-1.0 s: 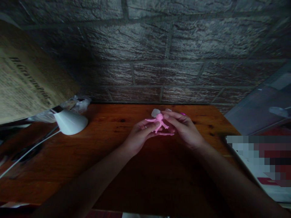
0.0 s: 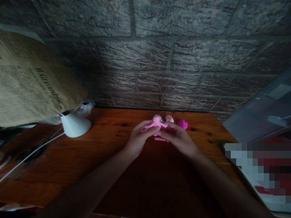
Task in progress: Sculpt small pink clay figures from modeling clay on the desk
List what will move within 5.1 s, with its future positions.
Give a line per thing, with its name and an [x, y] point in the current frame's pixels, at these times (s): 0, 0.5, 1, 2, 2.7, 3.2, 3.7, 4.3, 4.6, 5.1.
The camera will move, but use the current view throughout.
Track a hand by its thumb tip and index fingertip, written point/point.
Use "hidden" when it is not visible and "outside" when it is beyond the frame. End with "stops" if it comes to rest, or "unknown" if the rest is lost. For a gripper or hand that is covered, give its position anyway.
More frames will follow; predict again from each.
pink clay figure: [156, 124] [159, 125] [165, 120] [192, 115] [193, 116] [180, 114] [165, 123] stops
left hand: [160, 128]/[156, 122] [158, 126]/[157, 122] [159, 128]/[157, 122] [160, 127]/[159, 125] [159, 125]/[158, 127] [160, 127]/[158, 125] [161, 129]/[162, 124] [162, 129]/[162, 126] stops
right hand: [158, 134]/[156, 127] [161, 132]/[158, 124] [168, 123]/[166, 122] [191, 116]/[195, 113] [191, 115]/[191, 116] [183, 113]/[183, 113] [167, 120]/[163, 121] [163, 122]/[162, 124] [165, 120]/[161, 123] [162, 122]/[162, 125]

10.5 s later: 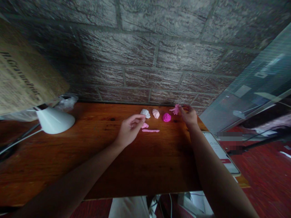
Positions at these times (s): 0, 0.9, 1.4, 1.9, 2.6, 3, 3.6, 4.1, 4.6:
thin pink clay strip: [151, 130] [151, 129] [150, 129] [153, 125] [151, 121] [151, 120] [150, 118] [149, 117] [147, 118]
left hand: [145, 120]/[146, 118] [151, 130]/[151, 129] [149, 129]/[151, 128] [149, 127]/[151, 126] [148, 124]/[148, 121] [149, 122]/[149, 121] [147, 121]/[148, 120] [148, 122]/[148, 119] [145, 120]/[147, 119]
right hand: [179, 105]/[181, 107] [148, 124]/[148, 123] [152, 131]/[150, 132] [151, 129]/[151, 129] [152, 125]/[149, 124] [153, 121]/[151, 122] [154, 118]/[150, 116] [152, 117]/[150, 114] [150, 118]/[148, 116]

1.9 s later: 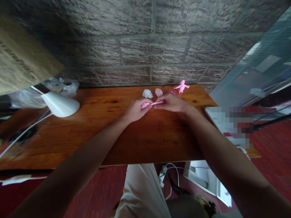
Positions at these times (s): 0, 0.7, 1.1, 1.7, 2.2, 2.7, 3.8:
thin pink clay strip: [155, 104] [153, 99] [153, 98] [151, 96] [150, 96] [148, 96] [149, 98]
left hand: [151, 106]/[153, 105] [150, 103]/[150, 101] [150, 100]/[151, 100] [149, 100]/[150, 100] [149, 101]/[150, 98] [147, 99]/[149, 98] [148, 99]/[148, 101]
right hand: [154, 108]/[154, 108] [154, 103]/[151, 103] [154, 98]/[153, 101] [155, 95]/[152, 94] [154, 94]/[152, 93] [151, 96]/[149, 94] [149, 99]/[146, 99]

